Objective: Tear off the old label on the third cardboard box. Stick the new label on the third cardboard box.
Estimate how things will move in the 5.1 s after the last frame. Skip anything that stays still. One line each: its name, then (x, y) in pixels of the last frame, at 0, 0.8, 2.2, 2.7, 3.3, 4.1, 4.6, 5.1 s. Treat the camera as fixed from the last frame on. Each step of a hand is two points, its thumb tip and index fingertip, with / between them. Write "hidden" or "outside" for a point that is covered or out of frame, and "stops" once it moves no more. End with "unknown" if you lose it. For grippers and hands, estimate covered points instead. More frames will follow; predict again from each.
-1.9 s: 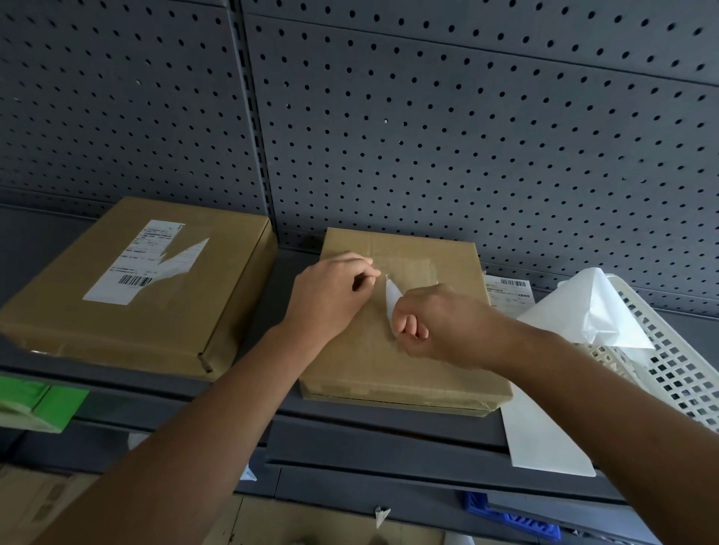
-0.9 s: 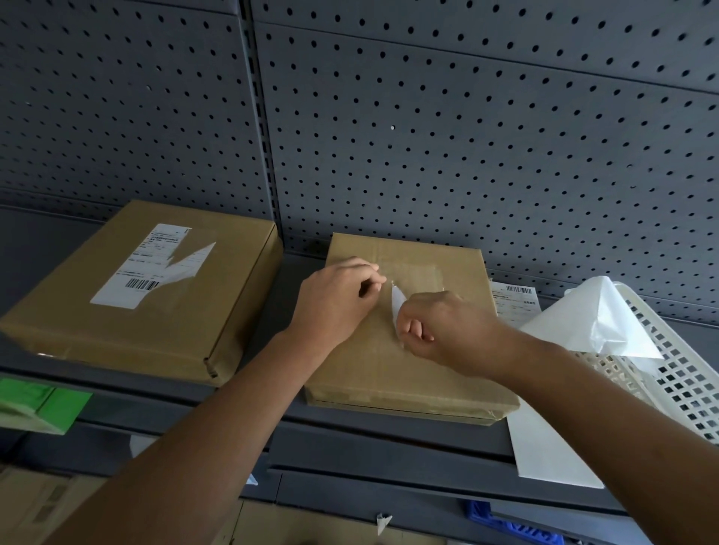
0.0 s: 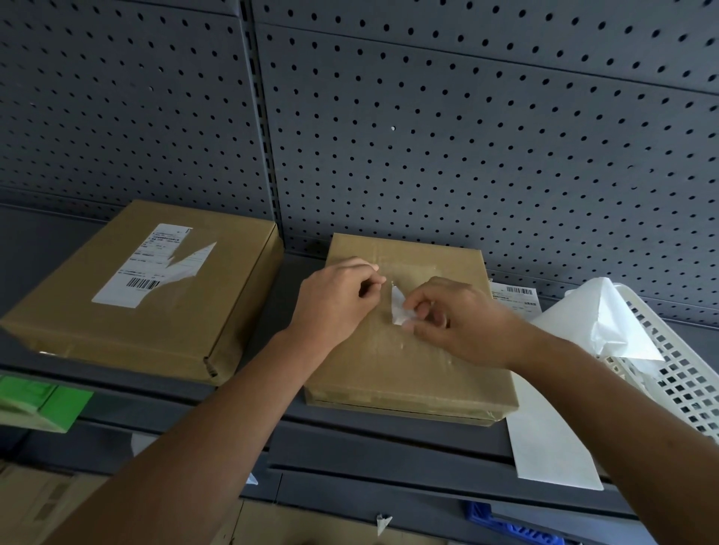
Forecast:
small white label remnant: (401, 308) (414, 225) hidden hidden hidden hidden hidden hidden
new white shipping label: hidden hidden hidden hidden hidden (647, 299) (660, 284) (625, 289)
long strip of label paper: (548, 416) (548, 416) (548, 416) (548, 416) (556, 392) (607, 377) (662, 394) (648, 416)
left hand: (375, 284)/(380, 281) (375, 284)/(381, 286) (404, 281)/(411, 282) (406, 282)/(414, 282) (439, 288)/(450, 284) (623, 275)/(621, 284) (613, 291)/(624, 282) (605, 317)/(604, 281)
right hand: (409, 326)/(407, 313) (429, 216)/(427, 223) (651, 396)/(656, 411) (716, 388)/(701, 395) (583, 321)/(572, 297) (679, 395)/(684, 364) outside (643, 320)/(628, 306)

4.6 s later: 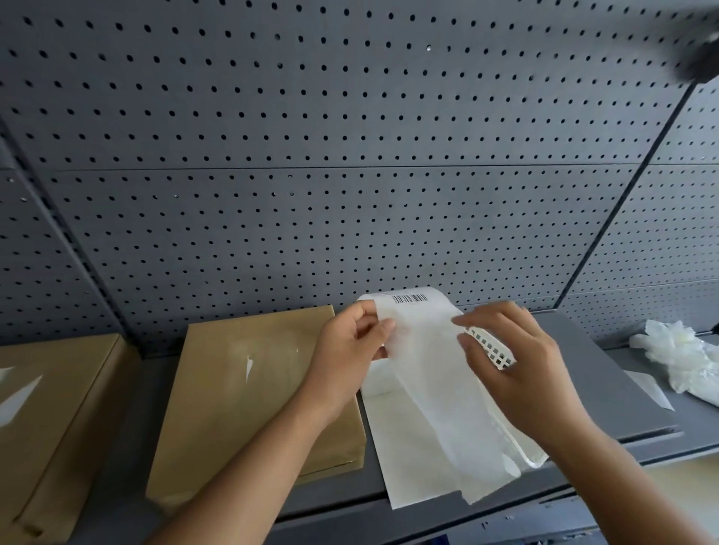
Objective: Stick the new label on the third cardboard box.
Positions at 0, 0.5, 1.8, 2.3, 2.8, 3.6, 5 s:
new white shipping label: (413, 308) (389, 319) (390, 324) (421, 296) (471, 242) (285, 330) (261, 381)
long strip of label paper: (433, 393) (423, 415) (424, 421) (416, 414) (416, 420) (405, 399) (405, 399)
left hand: (389, 321)/(397, 312) (384, 344)/(381, 316) (391, 353)/(373, 341) (380, 375)/(405, 345) (384, 385)/(391, 385) (256, 325)/(272, 329) (243, 363)/(238, 320)
right hand: (464, 338)/(457, 327) (394, 342)/(395, 331) (399, 338)/(399, 343) (456, 263)/(452, 273) (509, 220)/(507, 224) (320, 321)/(325, 299) (278, 352)/(281, 333)

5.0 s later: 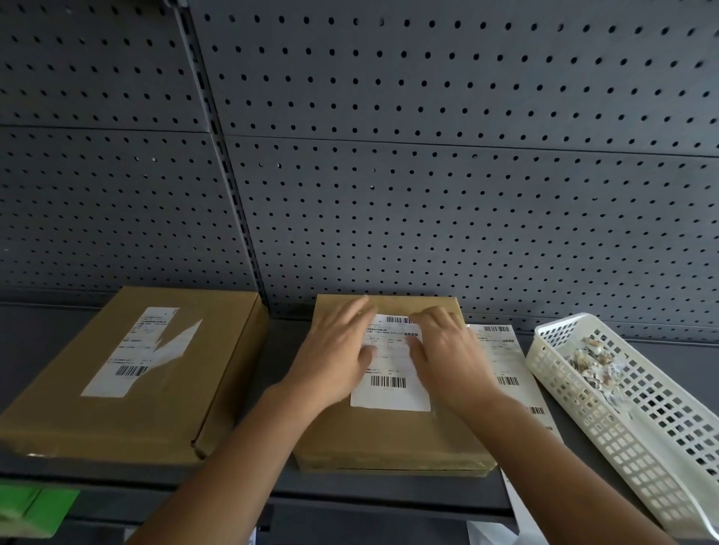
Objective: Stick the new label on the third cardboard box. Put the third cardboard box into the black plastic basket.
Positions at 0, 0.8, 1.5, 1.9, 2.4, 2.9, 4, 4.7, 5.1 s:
flat brown cardboard box: (391, 384) (391, 384) (391, 384) (391, 384) (391, 384) (387, 377) outside outside outside
new white shipping label: (391, 363) (390, 360) (387, 361) (387, 361) (387, 361) (391, 355) outside outside outside
left hand: (376, 342)/(373, 298) (377, 343)/(367, 301) (381, 390)/(381, 343) (379, 429)/(365, 363) (348, 394)/(301, 336) (350, 380)/(321, 351) outside outside outside
right hand: (411, 338)/(412, 318) (410, 343)/(410, 313) (410, 388)/(403, 353) (410, 434)/(414, 376) (458, 395)/(488, 350) (464, 388)/(478, 365) unknown

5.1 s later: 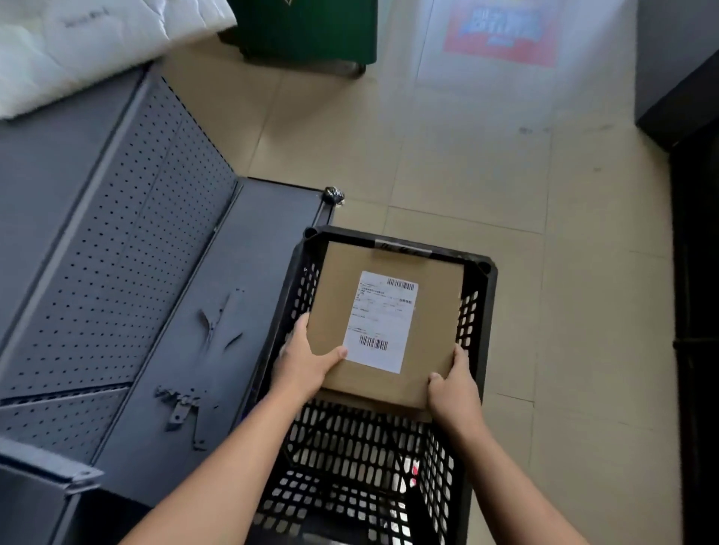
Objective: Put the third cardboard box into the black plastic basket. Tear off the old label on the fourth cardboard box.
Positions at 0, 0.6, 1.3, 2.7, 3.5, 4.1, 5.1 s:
flat brown cardboard box: (384, 326) (381, 376) hidden hidden hidden hidden hidden
new white shipping label: (381, 321) (383, 355) hidden hidden hidden hidden hidden
left hand: (347, 351)/(311, 314) (245, 319)/(235, 278) unknown
right hand: (437, 379)/(452, 347) (414, 321)/(397, 290) unknown

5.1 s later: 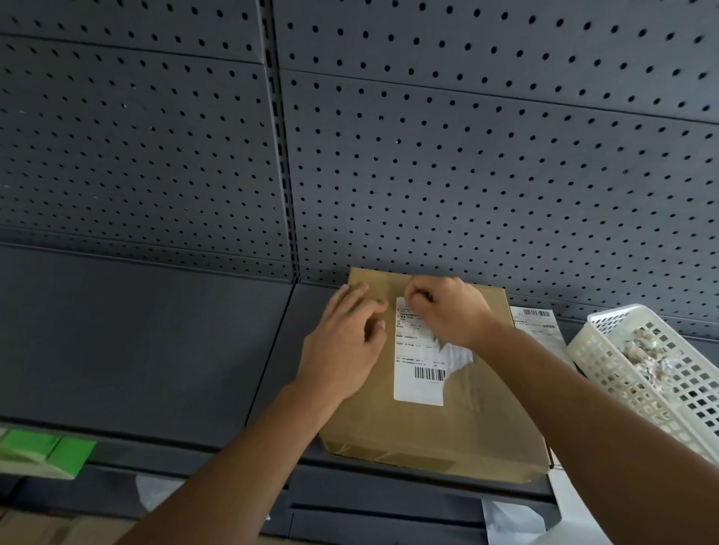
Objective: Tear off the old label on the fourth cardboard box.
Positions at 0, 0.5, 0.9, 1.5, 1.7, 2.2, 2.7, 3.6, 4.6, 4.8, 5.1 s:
torn white shipping label: (419, 354) (419, 354) (418, 358) (417, 357) (418, 358) (420, 362) (422, 364) (463, 397) (571, 334) (681, 331) hidden
left hand: (383, 318)/(389, 302) (383, 317)/(389, 302) (383, 317)/(386, 302) (383, 318)/(387, 301) (383, 318)/(386, 301) (383, 320)/(386, 304) (384, 319)/(385, 303) (383, 319)/(388, 305) (381, 328)/(399, 310) (406, 326)/(415, 315) (413, 324)/(419, 314)
right hand: (420, 289)/(407, 303) (409, 293)/(399, 299) (407, 294)/(408, 297) (407, 295)/(404, 299) (421, 300)/(415, 304) (460, 312)/(447, 308) (436, 330)/(423, 332) (534, 400)/(514, 396) (568, 322)/(558, 314) (661, 319)/(664, 317) (678, 347)/(678, 351)

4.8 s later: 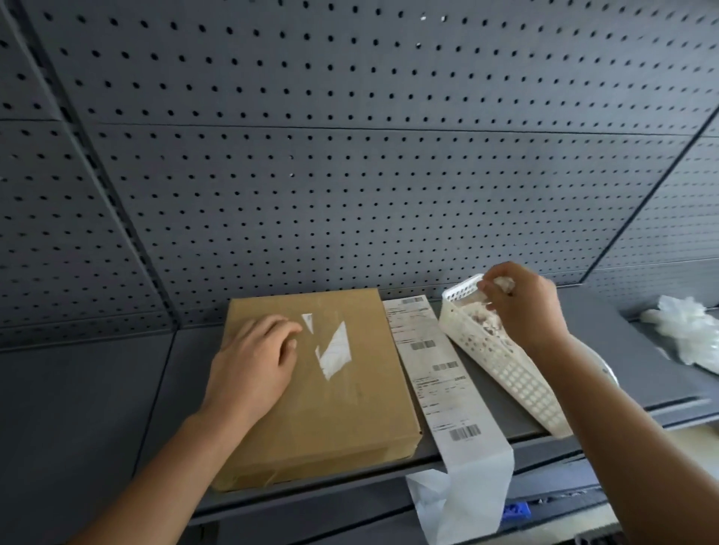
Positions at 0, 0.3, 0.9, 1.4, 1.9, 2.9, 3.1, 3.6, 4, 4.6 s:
left hand: (288, 341)/(296, 329) (295, 337)/(300, 326) (302, 335)/(304, 325) (295, 333)/(298, 325) (289, 335)/(293, 327) stops
right hand: (485, 282)/(486, 280) (510, 300)/(511, 303) (498, 281)/(484, 283) (331, 292)/(315, 296) (322, 299)/(310, 304) (322, 304)/(310, 304) (321, 310)/(312, 315) (321, 313)/(321, 311) (317, 312)/(313, 313) (365, 308)/(369, 312)

